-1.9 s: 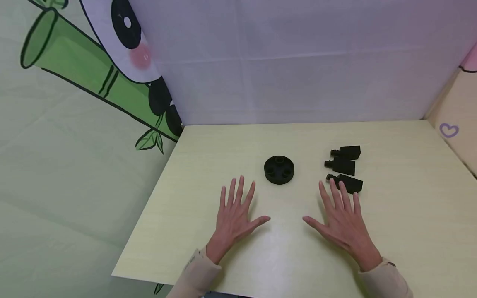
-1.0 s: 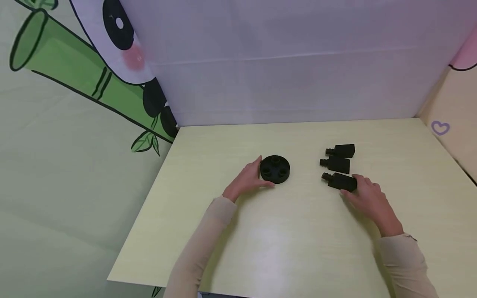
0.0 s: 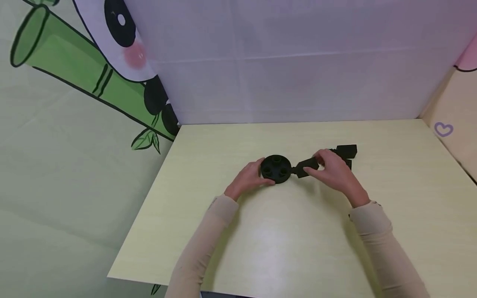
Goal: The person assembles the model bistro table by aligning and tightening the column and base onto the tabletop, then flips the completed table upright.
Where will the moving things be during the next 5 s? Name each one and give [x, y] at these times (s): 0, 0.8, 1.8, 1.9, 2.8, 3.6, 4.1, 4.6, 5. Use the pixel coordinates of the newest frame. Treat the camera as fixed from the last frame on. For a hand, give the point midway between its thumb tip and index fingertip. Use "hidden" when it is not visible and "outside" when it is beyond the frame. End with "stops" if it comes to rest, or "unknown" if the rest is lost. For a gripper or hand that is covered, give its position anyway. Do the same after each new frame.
black square leg with threaded tip: [306, 168] [284, 159] [286, 158] [286, 158] [287, 162] [291, 157] [286, 160] [280, 164] [279, 165]
right hand: [303, 166] [279, 158] [279, 157] [280, 157] [282, 162] [284, 158] [281, 162] [276, 167] [272, 163]

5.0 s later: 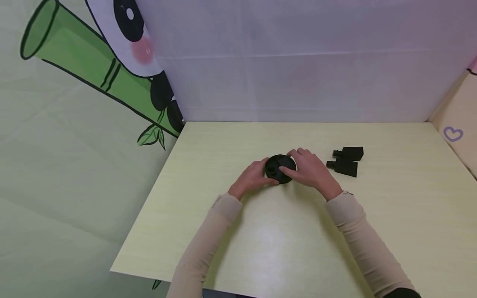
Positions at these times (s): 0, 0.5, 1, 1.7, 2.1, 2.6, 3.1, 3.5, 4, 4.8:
right hand: [278, 162] [279, 161] [281, 160] [279, 157] [281, 156] [285, 157] [287, 158] [286, 159] [287, 161] [290, 162]

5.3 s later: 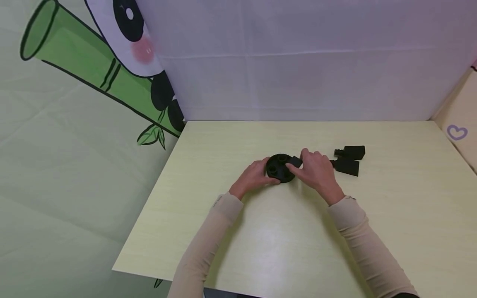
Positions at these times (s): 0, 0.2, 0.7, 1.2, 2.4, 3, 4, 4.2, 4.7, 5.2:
black square leg with threaded tip: [346, 166] [346, 166] [342, 167] [343, 167] [285, 154] [284, 154] [280, 155] stops
right hand: [289, 165] [294, 159] [343, 167] [344, 174] [278, 149] [279, 150] [276, 154] [276, 154] [275, 154] [270, 151]

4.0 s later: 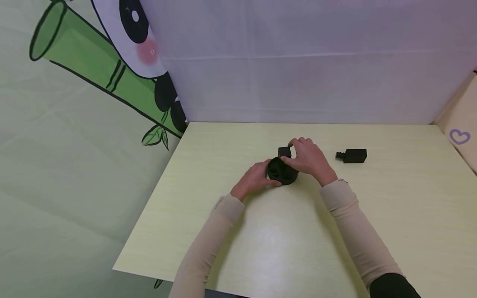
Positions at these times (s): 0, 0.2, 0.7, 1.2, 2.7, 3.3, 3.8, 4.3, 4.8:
black square leg with threaded tip: [284, 154] [284, 154] [283, 153] [282, 153] [281, 150] [281, 149] [285, 144] [286, 143] [286, 147]
right hand: [280, 153] [279, 153] [278, 154] [274, 150] [274, 147] [276, 147] [277, 140] [280, 140] [282, 143]

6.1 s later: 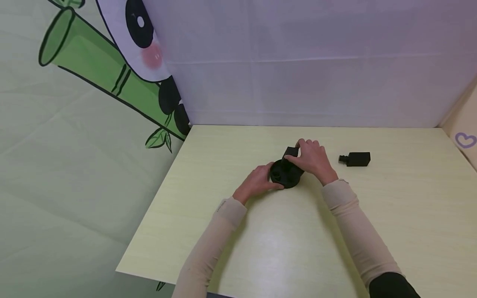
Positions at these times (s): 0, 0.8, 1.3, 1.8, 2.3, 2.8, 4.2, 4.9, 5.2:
right hand: [285, 152] [286, 155] [286, 154] [284, 154] [283, 156] [280, 158] [276, 154] stops

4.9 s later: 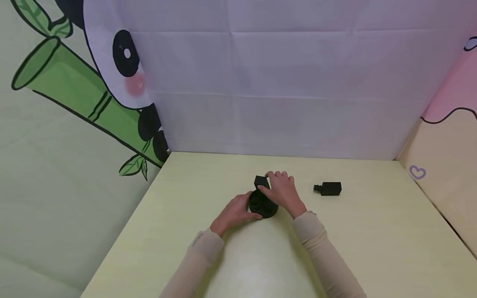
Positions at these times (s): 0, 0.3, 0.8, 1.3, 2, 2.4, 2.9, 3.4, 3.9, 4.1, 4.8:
right hand: [256, 181] [257, 182] [257, 181] [258, 181] [257, 177] [258, 177] [259, 177] [259, 178] [278, 169] [303, 171] [332, 190]

